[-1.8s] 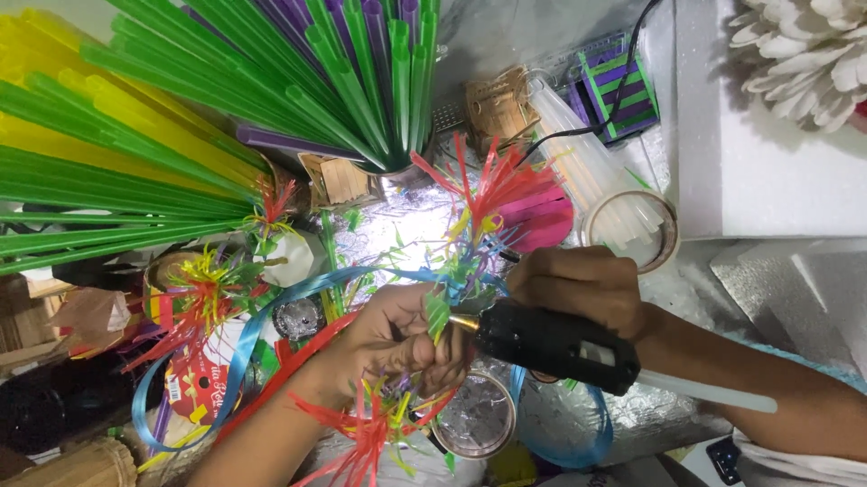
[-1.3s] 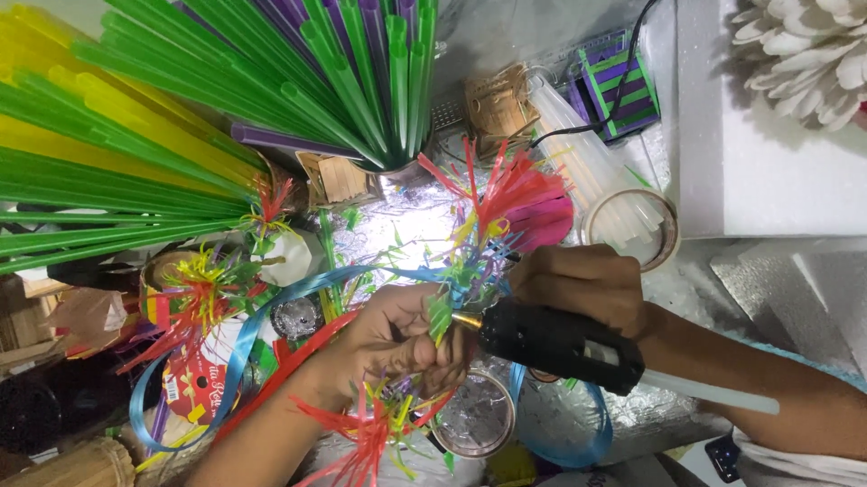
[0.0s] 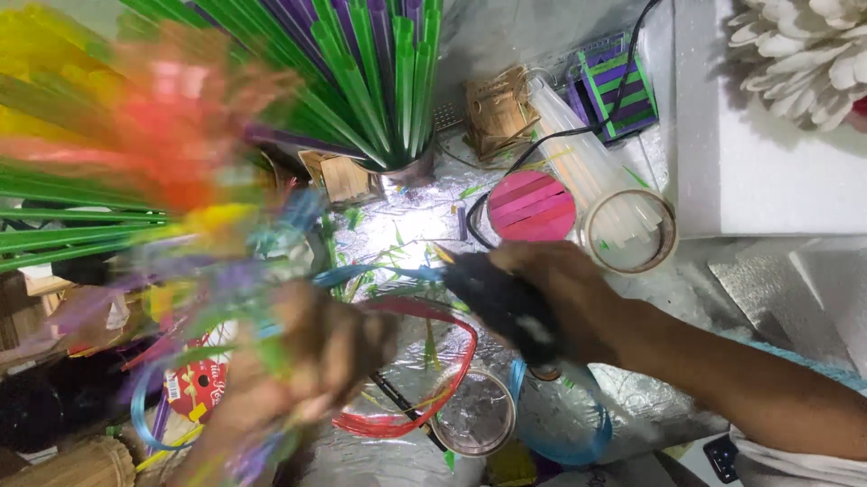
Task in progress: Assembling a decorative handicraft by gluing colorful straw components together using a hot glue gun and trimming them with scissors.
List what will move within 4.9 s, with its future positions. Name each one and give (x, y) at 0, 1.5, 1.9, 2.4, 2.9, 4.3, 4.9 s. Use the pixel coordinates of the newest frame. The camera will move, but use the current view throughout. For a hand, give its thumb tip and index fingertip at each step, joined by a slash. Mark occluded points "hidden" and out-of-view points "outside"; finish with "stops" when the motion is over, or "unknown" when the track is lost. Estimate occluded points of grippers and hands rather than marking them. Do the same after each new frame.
black hot glue gun: (501, 304) (338, 231) stops
straw flower stem with two red tassels: (237, 291) (293, 285) (383, 286) (387, 277) (398, 273) (406, 267) (414, 270)
small green straw leaf: hidden hidden hidden (430, 312) (429, 314) (423, 295) (426, 297)
left hand: (288, 399)/(306, 387) (298, 357)/(332, 377) (381, 324)/(391, 325) (382, 314)/(387, 313) (391, 307)/(395, 306) (396, 303)/(398, 303) (405, 307)/(398, 307)
right hand: (501, 251)/(492, 296) (473, 301)/(477, 312) (483, 281)/(457, 261) (446, 314)/(448, 298) (453, 315)/(451, 307) (444, 301)/(444, 282) (440, 299)/(444, 287)

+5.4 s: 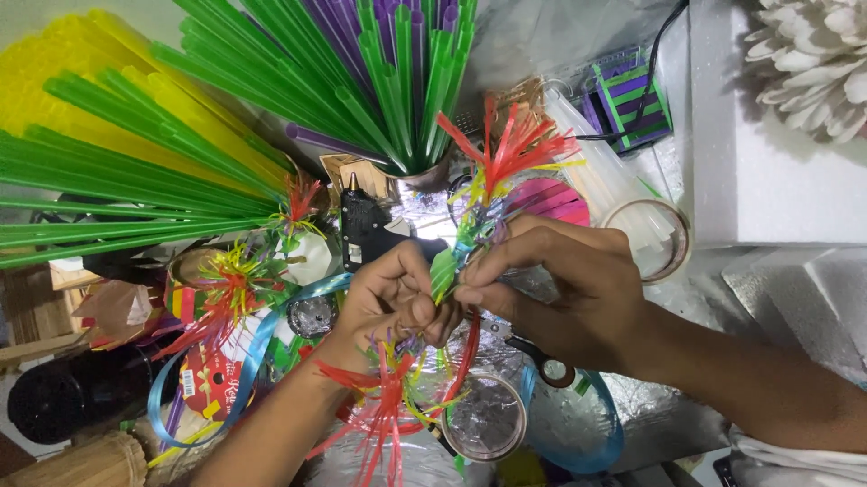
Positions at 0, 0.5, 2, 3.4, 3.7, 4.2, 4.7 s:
straw flower stem with two red tassels: (443, 273) (446, 275) (444, 285) stops
left hand: (430, 307)/(422, 304) (436, 304)/(430, 301) (440, 297)/(442, 298) (445, 314)/(444, 316) (446, 318)/(437, 320) (448, 302)/(445, 307) (444, 292)/(439, 298)
right hand: (466, 294)/(475, 281) (458, 286)/(480, 277) (449, 299)/(470, 264) (459, 297)/(476, 289) (461, 301)/(478, 299) (454, 284)/(469, 285) (448, 302)/(484, 269)

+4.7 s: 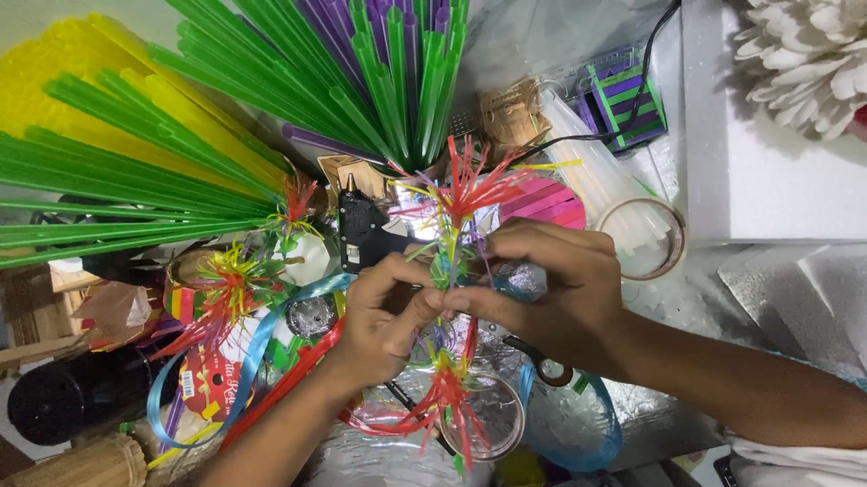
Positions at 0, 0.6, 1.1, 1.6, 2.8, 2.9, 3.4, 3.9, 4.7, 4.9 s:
straw flower stem with two red tassels: (447, 284) (452, 286) (455, 289) (456, 295) (462, 270) (459, 270) (453, 273) (454, 284) (450, 284) (440, 285)
left hand: (441, 291)/(436, 297) (445, 293)/(436, 301) (451, 297)/(451, 297) (453, 301)/(442, 299) (455, 276)/(440, 272) (453, 278)/(440, 271) (442, 280)/(437, 273) (438, 287)/(440, 280) (427, 278)/(436, 271) (411, 274)/(431, 261)
right hand: (444, 300)/(480, 268) (446, 310)/(466, 258) (443, 307)/(444, 270) (454, 318)/(462, 256) (472, 263)/(490, 245) (469, 267)/(476, 244) (457, 282)/(478, 229) (452, 297)/(476, 251) (443, 301)/(469, 250) (441, 306)/(455, 242)

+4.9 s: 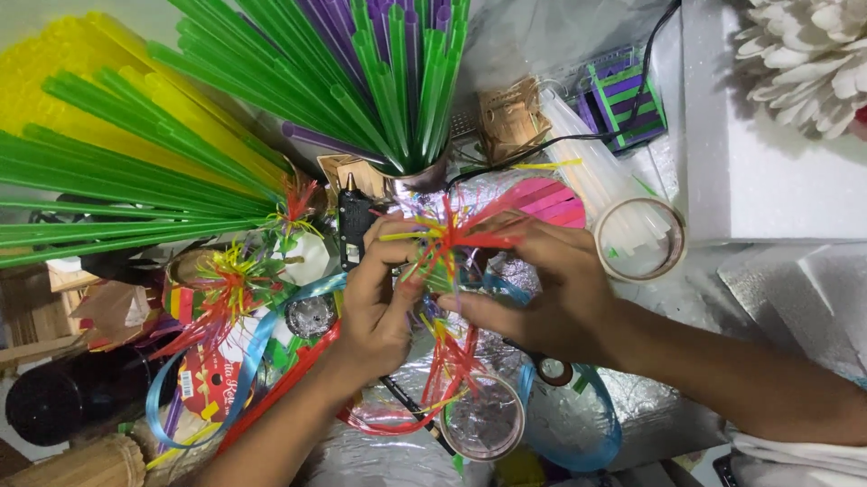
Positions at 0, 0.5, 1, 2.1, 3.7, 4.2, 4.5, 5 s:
straw flower stem with two red tassels: (440, 284) (448, 291) (441, 260) (528, 317) (531, 338) (524, 326) (520, 327) (514, 309)
left hand: (411, 274)/(431, 261) (427, 281)/(441, 271) (443, 279)/(442, 257) (504, 318)/(504, 307) (501, 329)/(507, 333) (499, 323)/(496, 321) (494, 320)/(491, 317) (493, 315)/(485, 309)
right hand: (441, 305)/(455, 242) (474, 263)/(468, 253) (513, 263)/(492, 252) (542, 311)/(561, 296) (589, 280)/(572, 286) (541, 310)/(557, 299) (542, 314)/(564, 325) (542, 299)/(552, 288)

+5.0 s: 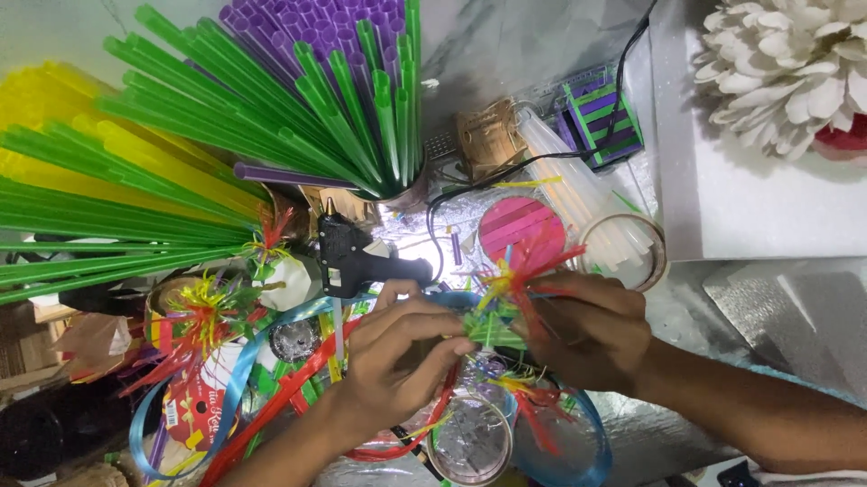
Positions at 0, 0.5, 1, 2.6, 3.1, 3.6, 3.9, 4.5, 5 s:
straw flower stem with two red tassels: (493, 331) (443, 300) (433, 302) (401, 309) (392, 317) (369, 342) (381, 215) (366, 189) (365, 187)
left hand: (470, 340)/(461, 333) (433, 313)/(431, 303) (423, 314)/(416, 292) (446, 341)/(446, 321) (384, 319)/(411, 303) (369, 357)/(373, 334) (419, 318)/(403, 326) (471, 371)/(462, 380) (459, 369)/(445, 378)
right hand: (523, 319)/(532, 309) (522, 315)/(515, 299) (501, 285)/(492, 279) (517, 309)/(513, 284) (465, 315)/(462, 316) (529, 266)/(452, 283) (433, 191)/(432, 176) (410, 182)/(430, 204) (479, 264)/(482, 232)

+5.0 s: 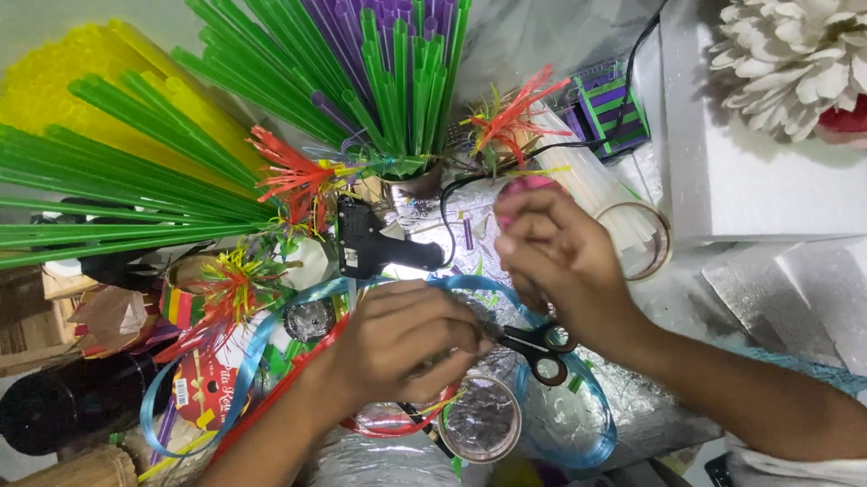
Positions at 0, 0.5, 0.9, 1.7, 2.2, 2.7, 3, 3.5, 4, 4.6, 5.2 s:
black-handled scissors: (522, 341) (522, 341) (522, 343) (514, 338) (614, 371) (535, 314) (536, 317) (543, 307) (551, 284) (522, 304) (576, 304)
red ribbon: (339, 329) (339, 329) (339, 329) (339, 329) (474, 271) stops
left hand: (486, 338)/(472, 347) (439, 312)/(428, 310) (434, 317)/(444, 288) (357, 321)/(333, 325) (360, 333)/(345, 325) (550, 377)/(558, 376) (556, 376)/(555, 376) (577, 367)/(591, 363) (550, 351)/(550, 351) (533, 352)/(538, 367) (493, 318)/(496, 312)
right hand: (501, 242)/(503, 213) (519, 317)/(507, 300) (539, 351)/(518, 338) (538, 354)/(521, 344) (675, 394)/(624, 337) (576, 344)/(537, 288) (567, 344)/(535, 298) (573, 334)/(543, 285) (578, 314)/(554, 263) (549, 325)/(524, 282) (544, 341)/(550, 293)

